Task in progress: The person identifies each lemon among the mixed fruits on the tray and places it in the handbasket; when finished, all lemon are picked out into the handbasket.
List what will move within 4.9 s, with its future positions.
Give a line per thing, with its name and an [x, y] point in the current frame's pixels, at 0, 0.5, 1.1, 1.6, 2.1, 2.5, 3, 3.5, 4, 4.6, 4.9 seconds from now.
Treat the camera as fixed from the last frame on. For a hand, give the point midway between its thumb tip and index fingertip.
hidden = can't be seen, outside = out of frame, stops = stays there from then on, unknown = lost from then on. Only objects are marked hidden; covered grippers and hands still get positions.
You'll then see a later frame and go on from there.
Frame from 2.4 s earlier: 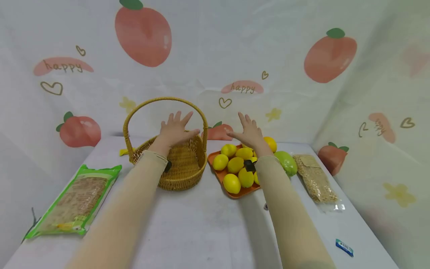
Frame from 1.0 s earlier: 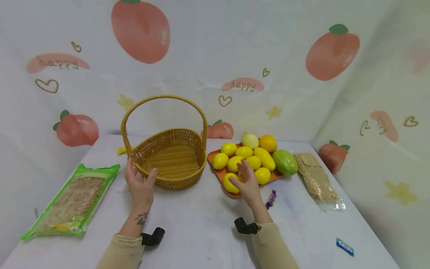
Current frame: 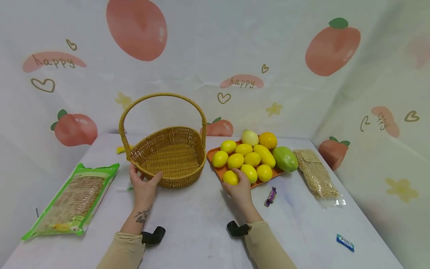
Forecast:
yellow lemon: [230, 179] [226, 165] [164, 140] [150, 163] stops
yellow lemon: [249, 173] [249, 173] [249, 173] [249, 173] [249, 173] [244, 175] [236, 177] [235, 174] [198, 153] [174, 141] [177, 143]
right hand: [226, 177] [223, 161] [163, 137] [177, 136] [238, 151] [246, 164] [232, 172] [228, 171] [191, 150] [167, 133] [182, 133]

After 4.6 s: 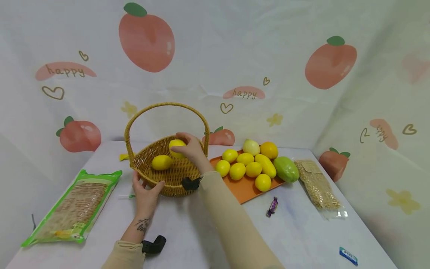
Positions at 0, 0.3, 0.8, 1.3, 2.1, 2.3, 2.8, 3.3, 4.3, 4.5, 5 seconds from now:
yellow lemon: [263, 182] [263, 182] [261, 182] [260, 182] [253, 184] [254, 182] [233, 164] [192, 152] [190, 160] stops
right hand: [170, 140] [186, 140] [244, 154] [258, 175] [253, 183] [252, 180] [233, 162] [190, 150] [236, 154] [235, 160] [229, 172]

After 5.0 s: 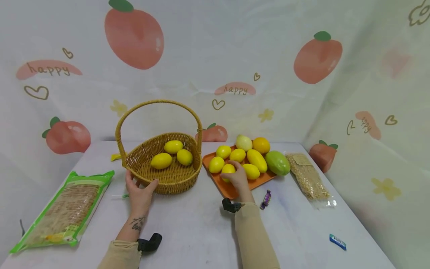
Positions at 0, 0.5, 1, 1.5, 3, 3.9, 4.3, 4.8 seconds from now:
yellow lemon: [228, 173] [227, 168] [186, 157] [140, 168] stops
yellow lemon: [251, 171] [251, 171] [251, 171] [251, 171] [227, 174] [174, 156] [170, 168] [170, 168]
right hand: [223, 168] [221, 165] [180, 154] [174, 151] [223, 172] [170, 152] [172, 151] [212, 153]

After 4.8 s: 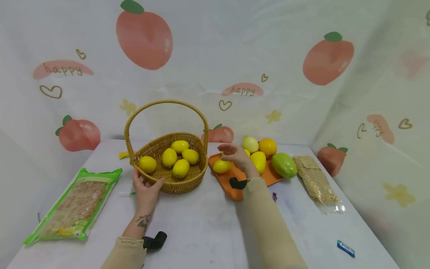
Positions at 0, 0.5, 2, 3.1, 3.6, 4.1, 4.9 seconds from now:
yellow lemon: [222, 166] [222, 166] [176, 159] [194, 169] stops
yellow lemon: [245, 154] [245, 154] [245, 154] hidden [243, 154] [245, 149] [213, 151]
right hand: [217, 153] [218, 164] [172, 156] [240, 143] [241, 151] [244, 147] [209, 149]

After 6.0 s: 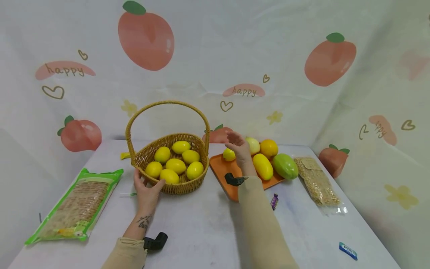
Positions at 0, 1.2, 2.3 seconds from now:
yellow lemon: [229, 155] [234, 146] [189, 168]
right hand: [226, 138] [231, 144] [193, 160]

